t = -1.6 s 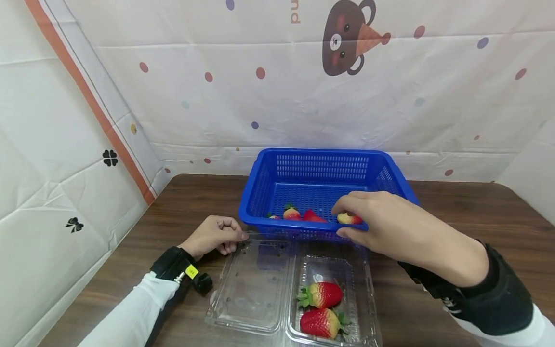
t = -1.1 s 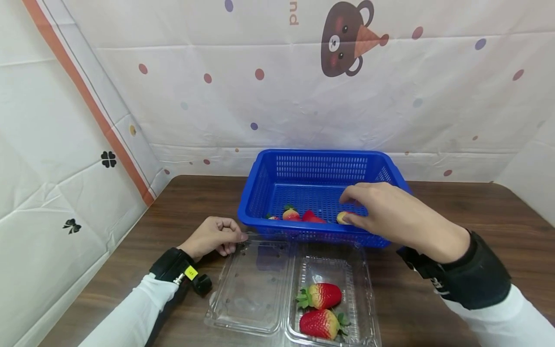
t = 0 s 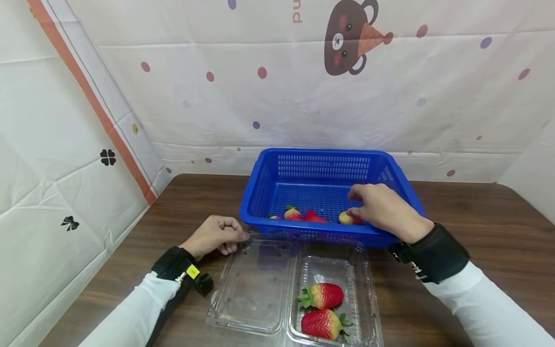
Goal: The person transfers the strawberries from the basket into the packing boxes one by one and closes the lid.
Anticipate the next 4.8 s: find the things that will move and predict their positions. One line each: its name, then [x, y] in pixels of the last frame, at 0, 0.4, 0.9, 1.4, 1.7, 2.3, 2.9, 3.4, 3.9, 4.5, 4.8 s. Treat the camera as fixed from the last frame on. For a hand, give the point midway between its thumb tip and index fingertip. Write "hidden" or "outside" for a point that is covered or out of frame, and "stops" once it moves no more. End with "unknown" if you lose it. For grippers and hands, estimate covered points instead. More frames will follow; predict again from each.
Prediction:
red strawberry with pale yellow end: [349, 218] [349, 218] [343, 218] [344, 219] hidden hidden hidden hidden hidden hidden [363, 221]
right hand: [351, 208] [348, 210] [346, 219] [347, 219] [348, 220] [349, 224] [349, 224] [354, 224] [351, 222] stops

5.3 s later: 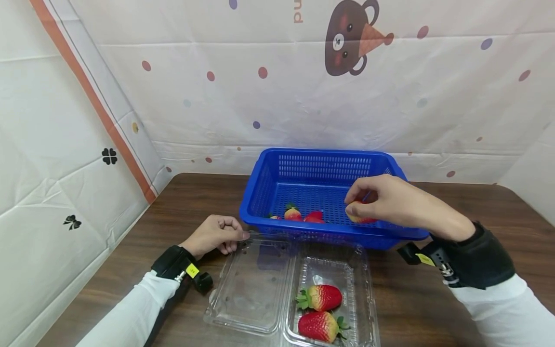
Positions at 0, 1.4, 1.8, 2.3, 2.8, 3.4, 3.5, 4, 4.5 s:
red strawberry with pale yellow end: [361, 213] [342, 239] [330, 255] [319, 266] [313, 268] [314, 271] [314, 273] [312, 278] [311, 279]
right hand: [351, 212] [328, 244] [318, 262] [310, 279] [308, 278] [311, 280] [313, 281] [313, 287] [312, 286]

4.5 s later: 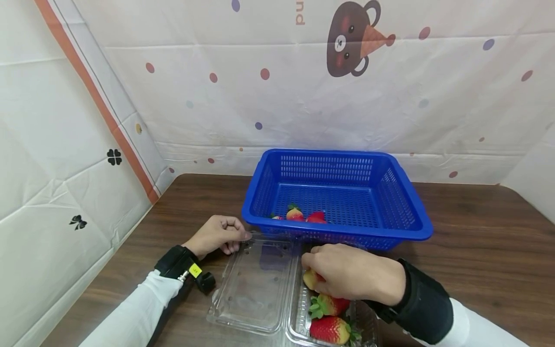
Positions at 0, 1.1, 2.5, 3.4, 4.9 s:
right hand: [314, 286] [311, 249] [334, 212] [338, 221] unknown

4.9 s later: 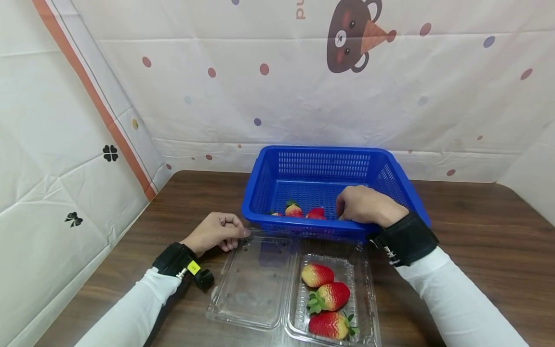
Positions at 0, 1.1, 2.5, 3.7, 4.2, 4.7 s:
small red strawberry with green leaves: hidden [338, 205] [339, 202] [342, 228] [358, 245] [353, 275]

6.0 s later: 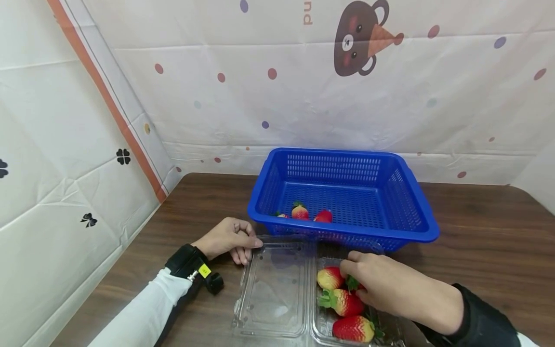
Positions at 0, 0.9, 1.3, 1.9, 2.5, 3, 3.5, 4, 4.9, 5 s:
right hand: [351, 294] [348, 290] [340, 274] [330, 237] [322, 219] [322, 218] [323, 219] stops

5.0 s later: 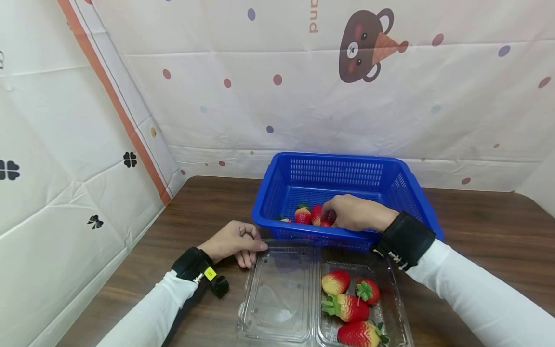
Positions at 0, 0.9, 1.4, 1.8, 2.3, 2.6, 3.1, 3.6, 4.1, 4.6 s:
round deep red strawberry: [328, 220] [329, 219] [328, 221] [329, 219] [334, 215] [338, 214] [347, 216] [365, 221] [371, 230] [359, 248]
right hand: [328, 227] [328, 226] [329, 224] [331, 222] [337, 217] [339, 218] [348, 221] [365, 226] [371, 237] [357, 256]

